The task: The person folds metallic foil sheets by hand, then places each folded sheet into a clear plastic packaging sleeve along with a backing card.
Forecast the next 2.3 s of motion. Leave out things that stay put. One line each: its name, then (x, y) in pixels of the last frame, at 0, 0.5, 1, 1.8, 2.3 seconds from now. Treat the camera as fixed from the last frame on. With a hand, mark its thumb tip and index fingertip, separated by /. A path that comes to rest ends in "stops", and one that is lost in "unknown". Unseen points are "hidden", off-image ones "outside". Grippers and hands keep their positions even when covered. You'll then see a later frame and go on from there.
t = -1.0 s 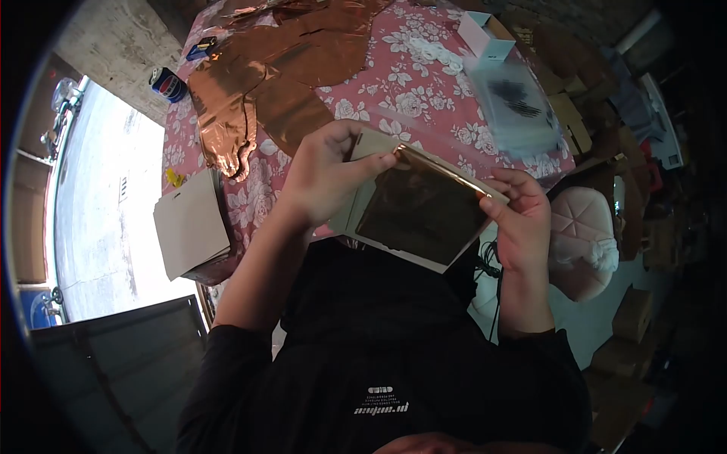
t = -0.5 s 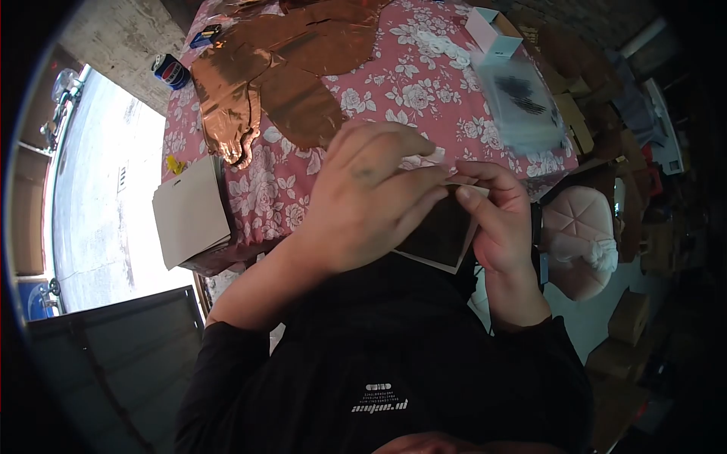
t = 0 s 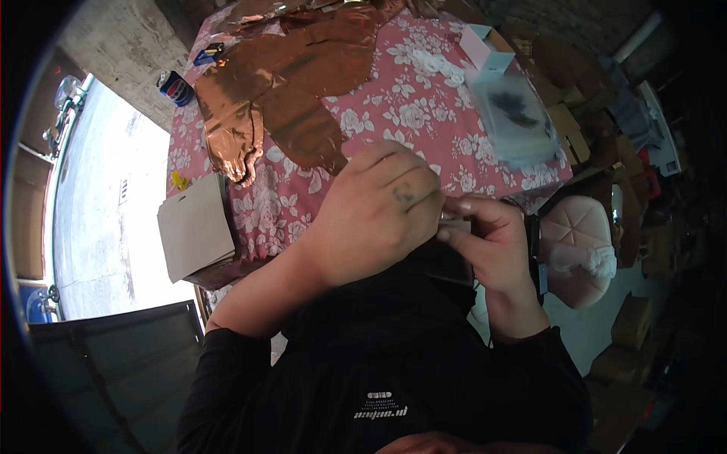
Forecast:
folded copper foil sheet with backing card: (432, 252) (424, 248) (450, 229) (422, 227) (376, 262)
left hand: (424, 209)/(430, 201) (400, 194)/(406, 183) (215, 279)/(213, 277) (265, 340)/(264, 341) (316, 219)/(323, 196)
right hand: (441, 233)/(440, 204) (434, 233)/(432, 213) (512, 195)/(514, 183) (473, 182)/(475, 168) (433, 206)/(428, 193)

